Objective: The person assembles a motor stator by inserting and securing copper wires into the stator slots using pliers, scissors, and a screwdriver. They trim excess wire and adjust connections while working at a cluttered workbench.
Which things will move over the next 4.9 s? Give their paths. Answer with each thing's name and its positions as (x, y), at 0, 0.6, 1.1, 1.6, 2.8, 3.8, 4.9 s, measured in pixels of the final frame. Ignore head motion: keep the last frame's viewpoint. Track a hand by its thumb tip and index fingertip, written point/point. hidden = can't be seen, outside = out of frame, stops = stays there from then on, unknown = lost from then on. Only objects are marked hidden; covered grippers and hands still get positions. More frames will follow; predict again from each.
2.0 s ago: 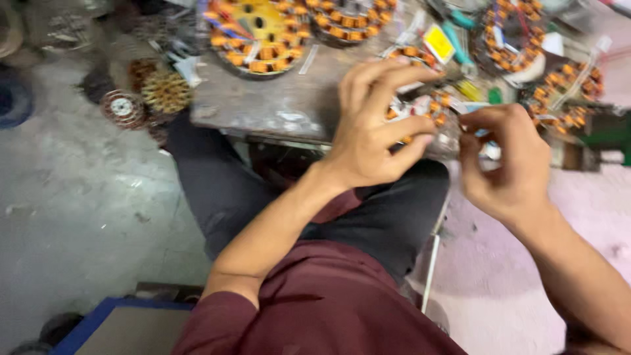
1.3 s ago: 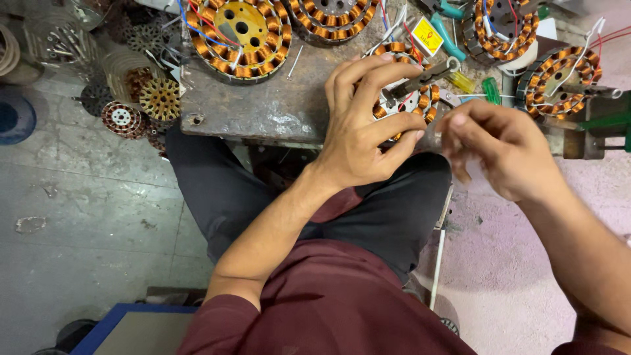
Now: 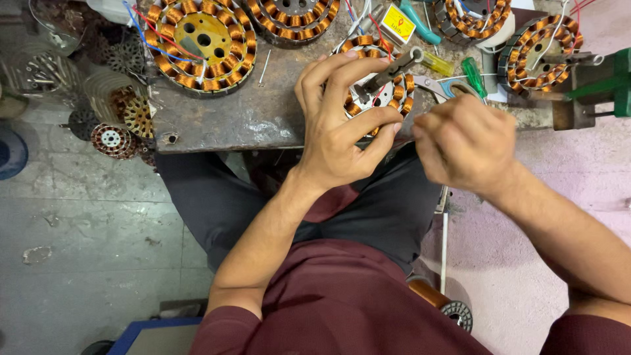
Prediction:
white-centred stator with copper coils and shaft: (374, 87) (375, 88) (377, 88) (376, 88) (379, 87) (354, 89) (368, 81)
left hand: (396, 125)/(393, 121) (399, 126)/(397, 120) (398, 126)/(397, 122) (400, 125)/(398, 120) (401, 122)/(400, 118) (380, 124)/(384, 118) (387, 120)/(386, 109)
right hand: (413, 126)/(421, 116) (422, 128)/(425, 118) (437, 119)/(432, 100) (417, 139)/(415, 129) (434, 122)/(437, 116) (427, 111)/(428, 104) (413, 106)/(421, 107)

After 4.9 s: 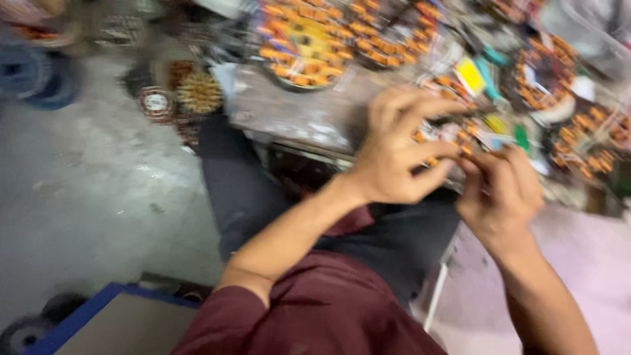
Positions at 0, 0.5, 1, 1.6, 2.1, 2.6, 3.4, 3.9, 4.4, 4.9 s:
left hand: (448, 163)/(451, 153) (453, 169)/(450, 162) (453, 170)/(446, 160) (451, 169)/(448, 162) (451, 174)/(449, 165) (449, 170)/(446, 165) (446, 171)/(444, 163) (447, 171)/(446, 163) (447, 172)/(445, 164) (459, 168)/(458, 164)
right hand: (469, 157)/(477, 161) (475, 152)/(476, 165) (466, 154)/(474, 161) (478, 157)/(485, 158) (477, 160)/(482, 165) (472, 162)/(476, 164) (459, 169)/(469, 164) (462, 161)/(471, 173) (484, 165)/(476, 180) (501, 183)/(506, 173)

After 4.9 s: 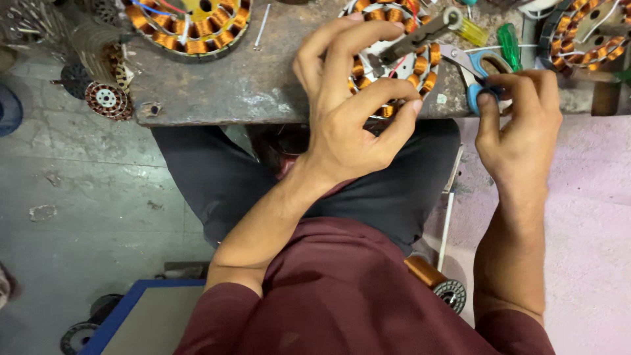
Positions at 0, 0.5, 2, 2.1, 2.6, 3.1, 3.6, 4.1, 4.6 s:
white-centred stator with copper coils and shaft: (388, 57) (373, 60) (369, 58) (369, 59) (361, 23) stops
blue-handled scissors: (469, 65) (474, 69) (440, 172) (439, 169) (492, 89) (520, 27) stops
pliers with red and blue handles: hidden hidden hidden hidden hidden hidden hidden (367, 163) (353, 169)
red soldering iron with cord: hidden hidden hidden hidden hidden hidden hidden (444, 167) (495, 187)
left hand: (414, 103)/(409, 99) (432, 102)/(430, 97) (435, 107)/(431, 101) (438, 106)/(435, 99) (416, 177)/(411, 173) (401, 138)/(400, 109) (389, 129)/(386, 112) (352, 173)/(340, 167) (393, 233)/(350, 233)
right hand: (489, 99)/(493, 85) (487, 104)/(498, 80) (426, 211)/(441, 185) (428, 209)/(441, 184) (496, 123)/(516, 118) (429, 125)/(433, 121) (406, 104)/(414, 98) (433, 179)/(447, 149) (455, 197)/(509, 185)

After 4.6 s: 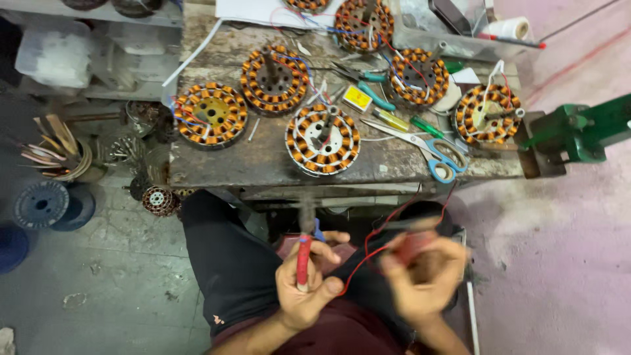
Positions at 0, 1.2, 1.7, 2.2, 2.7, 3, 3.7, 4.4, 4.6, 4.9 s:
pliers with red and blue handles: (307, 237) (222, 177) (328, 203) (354, 218) (350, 219) (350, 214) (349, 212) (345, 210) stops
red soldering iron with cord: (414, 247) (280, 195) (372, 220) (450, 223) (449, 227) (446, 230) (419, 210) (409, 206) stops
left hand: (338, 286)/(309, 290) (270, 192)/(245, 207) (366, 239)/(346, 232) (336, 254)/(372, 269) (331, 259)/(366, 275) (329, 255)/(349, 280) (329, 253)/(349, 275) stops

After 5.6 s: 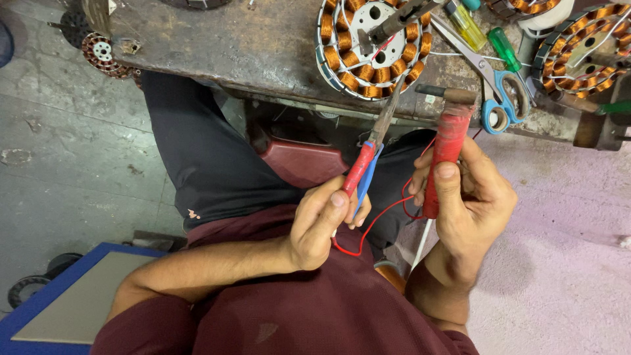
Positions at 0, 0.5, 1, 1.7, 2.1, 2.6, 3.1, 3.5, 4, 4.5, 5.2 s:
blue-handled scissors: (487, 72) (487, 72) (487, 72) (487, 72) (487, 72) (487, 72) (487, 72) (487, 72) (487, 72) (487, 72) (479, 82)
pliers with red and blue handles: (372, 145) (373, 145) (373, 146) (374, 146) (375, 152) (408, 204) hidden hidden hidden hidden hidden
red soldering iron with cord: (447, 153) (446, 153) (443, 153) (462, 155) (453, 172) (412, 188) (392, 126) hidden hidden hidden hidden
long white insulation sleeve: (468, 55) (468, 55) (468, 55) (468, 55) (468, 55) (468, 55) (468, 55) (468, 55) (480, 60) (456, 82) (447, 78)
left hand: (338, 196)/(349, 215) (340, 197)/(349, 216) (339, 196)/(349, 216) (341, 197)/(351, 217) (343, 201)/(371, 212) (388, 249)/(371, 239) (368, 130)/(367, 119) (356, 109)/(355, 102) (369, 180)/(374, 172) (420, 135)/(434, 109) (409, 117)/(411, 113)
right hand: (445, 161)/(443, 136) (446, 163)/(446, 131) (441, 161)/(441, 132) (458, 165)/(459, 136) (451, 181)/(451, 155) (410, 200)/(410, 183) (398, 106)/(428, 106) (398, 96)/(426, 84) (416, 70)/(438, 41) (429, 123)/(440, 115) (487, 121)/(501, 94)

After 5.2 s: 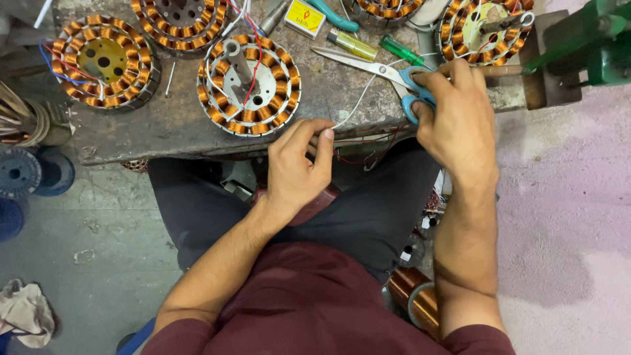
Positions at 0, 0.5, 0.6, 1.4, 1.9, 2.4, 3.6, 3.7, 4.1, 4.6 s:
blue-handled scissors: (396, 77) (391, 186) (369, 198) (351, 186) (353, 185) (394, 118) (366, 95) stops
long white insulation sleeve: (370, 84) (375, 85) (376, 87) (376, 91) (378, 84) (395, 68) stops
short white sleeve piece: hidden hidden hidden hidden (332, 132) (331, 176) (295, 117) (298, 115) (290, 116) (287, 118)
left hand: (328, 130)/(330, 126) (329, 126)/(329, 124) (327, 126)/(329, 126) (325, 131)/(327, 129) (324, 133)/(328, 130) (320, 177)/(323, 170) (281, 129)/(271, 111) (281, 122)/(271, 107) (280, 123)/(273, 114) (278, 123)/(272, 116)
right hand: (417, 107)/(416, 80) (381, 240)/(371, 210) (394, 242)/(354, 226) (360, 224)/(344, 213) (360, 223)/(350, 212) (402, 150)/(411, 135) (307, 115)/(310, 111) (307, 112)/(311, 110) (297, 110)/(304, 107) (294, 111)/(300, 108)

